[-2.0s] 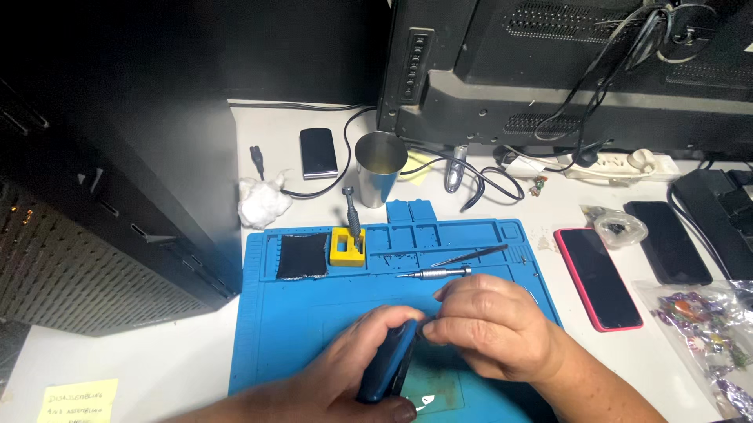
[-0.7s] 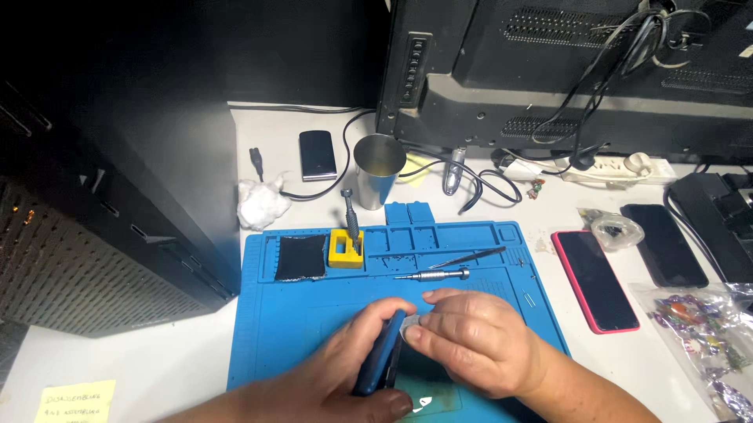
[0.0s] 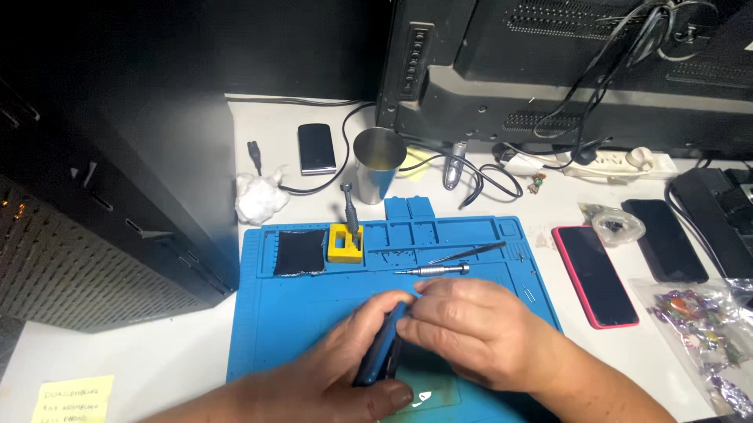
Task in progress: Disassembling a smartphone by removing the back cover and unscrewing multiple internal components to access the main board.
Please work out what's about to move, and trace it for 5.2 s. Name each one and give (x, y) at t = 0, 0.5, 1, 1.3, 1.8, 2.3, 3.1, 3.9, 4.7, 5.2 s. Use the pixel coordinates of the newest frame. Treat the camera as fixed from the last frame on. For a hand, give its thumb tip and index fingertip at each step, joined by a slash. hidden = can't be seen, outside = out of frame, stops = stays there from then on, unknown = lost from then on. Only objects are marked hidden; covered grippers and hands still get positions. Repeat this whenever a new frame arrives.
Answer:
blue phone back cover: (376, 347) (376, 340) (376, 344) (368, 338) (366, 339) (363, 333) (354, 336) (376, 327) (350, 348) (341, 347)
black smartphone body: (391, 352) (391, 347) (395, 351) (384, 344) (383, 343) (378, 337) (371, 352) (388, 333) (371, 347) (372, 346)
thin metal prying pick: hidden hidden hidden hidden (410, 310) (398, 301) (399, 315) (395, 316) (442, 296) hidden
left hand: (409, 382)/(417, 298) (406, 368)/(413, 293) (407, 382)/(421, 307) (391, 378)/(416, 305) (384, 379)/(409, 305) (380, 373)/(399, 290) (338, 355)/(395, 301) (357, 385)/(383, 340) (370, 403)/(373, 331) (364, 321)/(381, 293)
right hand: (441, 348)/(401, 326) (424, 314)/(402, 320) (426, 332)/(409, 329) (421, 325)/(408, 311) (421, 315)/(419, 310) (402, 310)/(408, 305) (408, 326)/(408, 315) (396, 330)/(399, 326) (434, 306)/(439, 305) (405, 329)/(406, 326)

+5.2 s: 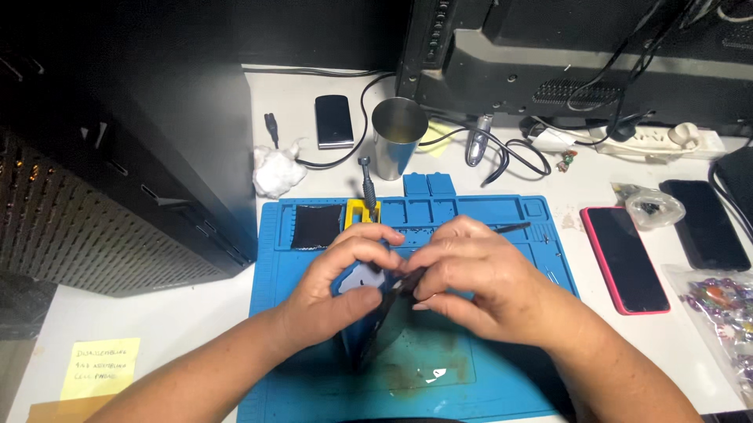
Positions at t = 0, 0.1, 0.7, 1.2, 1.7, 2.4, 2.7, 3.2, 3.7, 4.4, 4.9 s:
blue phone back cover: (354, 320) (359, 314) (326, 312) (322, 327) (328, 308) stops
black smartphone body: (386, 320) (394, 315) (412, 299) (411, 300) (416, 330) (417, 290) (396, 287) (405, 332) (412, 339) stops
thin metal prying pick: hidden hidden hidden hidden hidden hidden (457, 219) hidden hidden (451, 292) (451, 292)
left hand: (378, 294)/(396, 267) (381, 277)/(399, 258) (339, 260)/(355, 238) (325, 257)/(343, 255) (398, 330)/(423, 269) (402, 289)/(407, 261) (387, 267)/(383, 252) (401, 315)/(399, 257) (398, 324)/(405, 278) (394, 378)/(411, 332) (404, 264)/(414, 244)
right hand: (420, 304)/(421, 301) (424, 307)/(432, 304) (455, 288)/(461, 279) (456, 290)/(459, 281) (463, 320)/(456, 320) (447, 248)/(448, 241) (448, 229)/(457, 217) (454, 277)/(448, 274) (476, 282)/(470, 272) (472, 260)/(473, 252) (470, 261)/(474, 251)

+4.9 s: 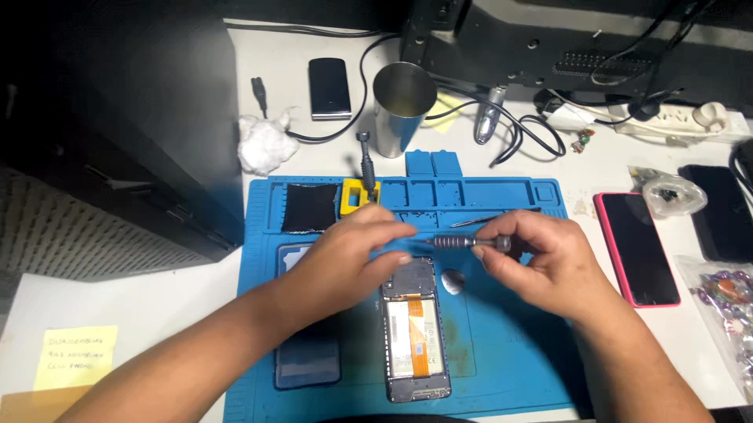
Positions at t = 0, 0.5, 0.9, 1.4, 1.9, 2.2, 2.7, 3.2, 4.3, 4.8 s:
silver precision screwdriver: (461, 241) (445, 235) (458, 221) (478, 212) (506, 202) (514, 204) (484, 221) (473, 226) (459, 234) (457, 231)
left hand: (405, 254)/(416, 231) (437, 253)/(444, 251) (433, 247)/(443, 250) (426, 242)/(435, 232) (421, 212)/(426, 210) (413, 209)/(416, 209) (420, 246)/(425, 249) (414, 256)/(421, 261) (457, 248)/(455, 239) (450, 251)/(456, 239)
right hand: (477, 252)/(482, 242) (448, 253)/(452, 242) (438, 245)/(448, 237) (458, 231)/(463, 216) (474, 216)/(482, 201) (476, 218)/(485, 201) (461, 237)/(454, 226) (450, 247)/(444, 240) (432, 267)/(440, 250) (438, 257)/(446, 253)

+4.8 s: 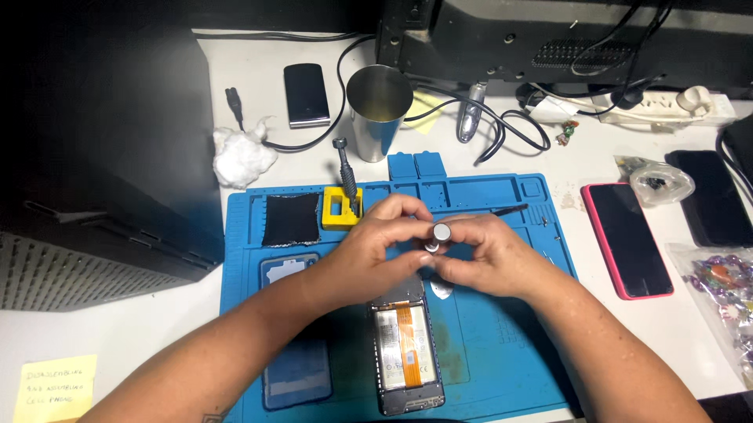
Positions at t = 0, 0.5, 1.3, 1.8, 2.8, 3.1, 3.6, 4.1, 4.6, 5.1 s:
silver precision screwdriver: (435, 241) (436, 241) (435, 245) (424, 241) (450, 228) (451, 227) (459, 222) (450, 226) (448, 236) (450, 275)
left hand: (434, 257)/(440, 244) (440, 260)/(439, 246) (433, 254)/(434, 243) (432, 255)/(422, 243) (416, 258)/(419, 258) (419, 263)/(420, 264) (389, 223)/(386, 227) (389, 236)/(389, 242) (392, 253)/(391, 258) (395, 288)/(404, 278)
right hand: (423, 263)/(431, 258) (422, 264)/(424, 256) (413, 273)/(423, 250) (413, 269)/(418, 249) (435, 252)/(439, 241) (436, 250)/(440, 240) (443, 243)/(444, 232) (436, 250)/(435, 237) (434, 259)/(428, 241) (436, 296)/(424, 287)

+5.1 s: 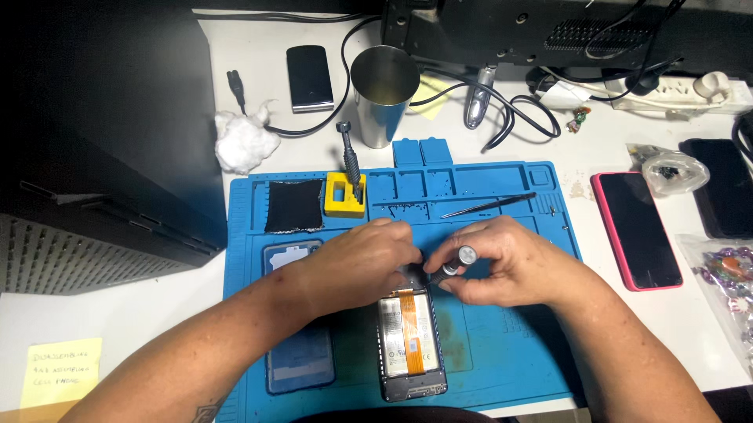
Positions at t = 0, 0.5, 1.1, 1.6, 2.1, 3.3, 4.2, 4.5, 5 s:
silver precision screwdriver: (455, 263) (451, 272) (449, 270) (449, 264) (430, 259) (448, 262) (472, 256) stops
left hand: (399, 276)/(408, 266) (398, 275)/(409, 264) (452, 287)/(442, 277) (461, 291)/(445, 268) (458, 286)/(426, 272) (451, 277)/(446, 270) (416, 276)/(420, 279) (413, 277)/(423, 278) (418, 276)/(424, 284)
right hand: (440, 284)/(429, 275) (436, 289)/(425, 280) (428, 292)/(436, 289) (422, 295)/(438, 282) (428, 291)/(445, 272) (434, 290)/(454, 283) (465, 280)/(451, 268) stops

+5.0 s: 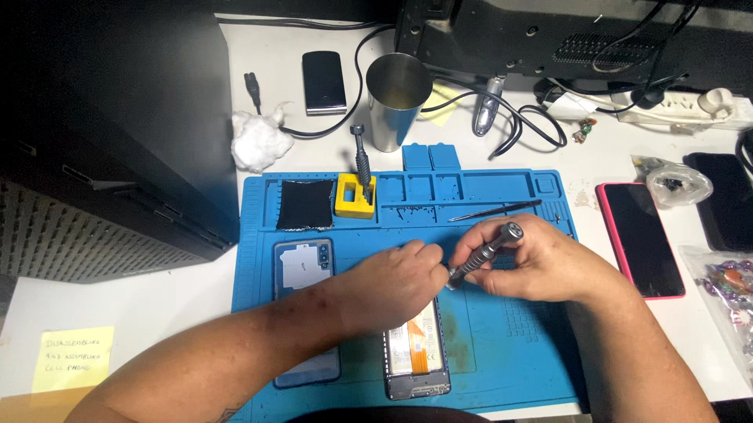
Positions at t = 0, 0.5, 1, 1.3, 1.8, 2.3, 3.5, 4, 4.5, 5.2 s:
silver precision screwdriver: (480, 255) (456, 241) (453, 248) (450, 257) (448, 260) (441, 274) (439, 263) (438, 261) (433, 261) (440, 261)
left hand: (424, 278)/(429, 286) (392, 230)/(395, 238) (378, 221)/(385, 230) (384, 233)/(392, 246) (382, 228)/(389, 242) (436, 287)/(442, 282) (456, 288)/(436, 268) (449, 280)/(427, 264) (450, 282)/(435, 262) (444, 280)/(443, 272)
right hand: (473, 282)/(460, 266) (438, 273)/(427, 252) (440, 273)/(431, 257) (434, 280)/(428, 264) (433, 282)/(425, 268) (415, 296)/(424, 289) (418, 291)/(432, 279) (420, 290)/(436, 282) (417, 289)/(437, 278) (425, 290)/(442, 282)

